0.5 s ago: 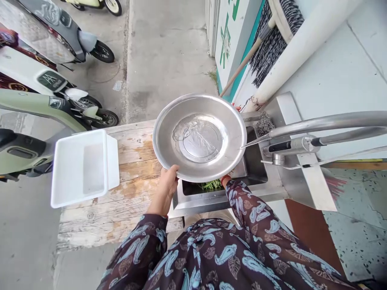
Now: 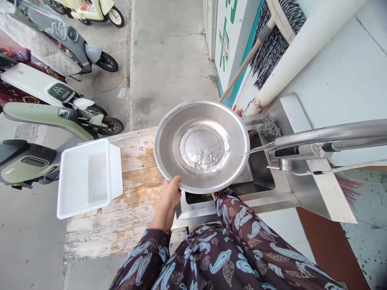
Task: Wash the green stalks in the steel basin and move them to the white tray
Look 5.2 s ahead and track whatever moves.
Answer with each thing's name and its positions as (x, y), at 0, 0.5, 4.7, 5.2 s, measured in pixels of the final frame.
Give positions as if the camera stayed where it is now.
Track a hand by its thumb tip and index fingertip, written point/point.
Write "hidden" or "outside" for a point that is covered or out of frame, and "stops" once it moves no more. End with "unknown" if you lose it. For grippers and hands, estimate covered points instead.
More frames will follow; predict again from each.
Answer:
round steel basin: (201, 147) (193, 153) (200, 170) (203, 169)
large bunch of green stalks: (209, 196) (240, 188) (201, 163) (197, 160)
left hand: (181, 177)/(177, 172) (170, 181)/(167, 176) (170, 187)/(168, 183) unknown

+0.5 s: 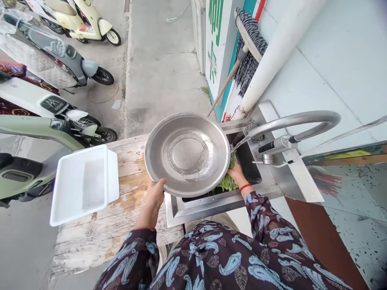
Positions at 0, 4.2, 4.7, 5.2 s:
round steel basin: (187, 155) (195, 170) (197, 168) (200, 167)
large bunch of green stalks: (229, 179) (196, 163) (192, 161) (198, 159)
right hand: (224, 163)/(227, 159) (227, 163)/(229, 155) (199, 167)/(205, 158) (242, 164)/(245, 155)

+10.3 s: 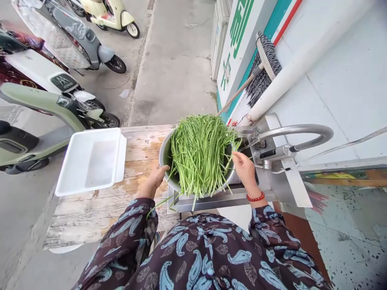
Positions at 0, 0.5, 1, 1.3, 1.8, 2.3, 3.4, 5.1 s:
round steel basin: (198, 160) (201, 163) (189, 167) (169, 170) (142, 173) (127, 176) stops
white plastic tray: (93, 160) (93, 160) (93, 160) (89, 166) (87, 150) (85, 130) (218, 164) hidden
large bunch of green stalks: (200, 155) (202, 158) (191, 162) (177, 162) (152, 164) (132, 173) stops
left hand: (169, 168)/(168, 166) (167, 173)/(170, 168) (153, 172)/(153, 168) (103, 182)/(117, 186) unknown
right hand: (228, 158)/(229, 153) (225, 171)/(228, 170) (216, 180)/(221, 178) (195, 181)/(201, 180) (174, 181)/(176, 179) (175, 169)/(176, 172) (240, 173)/(244, 166) unknown

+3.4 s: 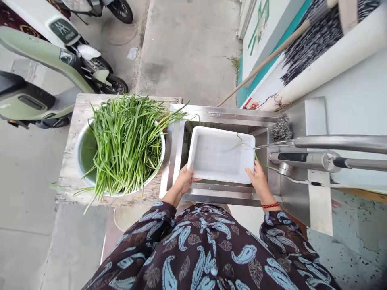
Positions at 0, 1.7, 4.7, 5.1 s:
white plastic tray: (221, 155) hidden (157, 133) (156, 135)
few loose green stalks: (204, 156) (204, 156) (175, 131) (166, 131)

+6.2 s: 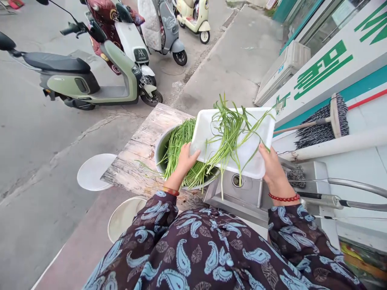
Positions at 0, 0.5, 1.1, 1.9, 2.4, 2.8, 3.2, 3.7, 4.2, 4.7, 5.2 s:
round steel basin: (184, 156) (184, 156) (184, 156) (184, 156) (184, 156) (184, 156) (184, 156) (188, 154) (190, 148) (190, 159) (190, 159)
white plastic tray: (233, 142) (200, 131) (248, 142) (265, 179) (254, 180) (248, 175) stops
large bunch of green stalks: (184, 153) (184, 153) (184, 153) (184, 153) (184, 153) (184, 153) (184, 153) (191, 151) (196, 151) (200, 162) (196, 168)
few loose green stalks: (230, 135) (193, 137) hidden hidden hidden hidden hidden hidden hidden hidden hidden
left hand: (199, 150)/(192, 143) (204, 144)/(202, 140) (196, 141)/(191, 141) (197, 148)/(193, 145) (199, 152)/(192, 143) (186, 159)/(177, 153) (188, 153)/(177, 145) (179, 151)/(170, 148) (205, 140)/(197, 137) (183, 152)/(186, 140) (177, 170)/(184, 152)
right hand: (259, 143)/(255, 139) (218, 147)/(233, 120) (262, 168)/(292, 147) (267, 189)/(267, 190) (248, 183)/(246, 179) (235, 183)/(233, 184) (240, 162)/(239, 162) (214, 176)/(215, 169) (194, 183)/(199, 180) (198, 148)/(193, 152) (185, 143)/(190, 145)

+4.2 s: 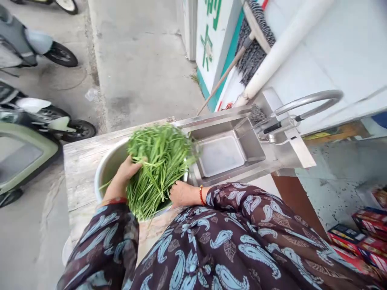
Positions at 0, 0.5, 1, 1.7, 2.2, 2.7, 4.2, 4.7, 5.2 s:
round steel basin: (142, 175) (151, 185) (151, 185) (151, 185) (151, 185) (151, 185) (151, 185) (150, 184) (152, 177)
large bunch of green stalks: (156, 168) (166, 180) (172, 182) (178, 184) (171, 190) (174, 185) (176, 185) (171, 183) (166, 182)
left hand: (149, 156)/(143, 155) (128, 193)/(123, 178) (145, 207)/(136, 187) (155, 218)/(155, 197) (118, 198)/(130, 189) (132, 198)/(134, 193) unknown
right hand: (170, 208)/(175, 197) (129, 190)/(130, 195) (129, 178)/(141, 170) (142, 176)/(156, 168) unknown

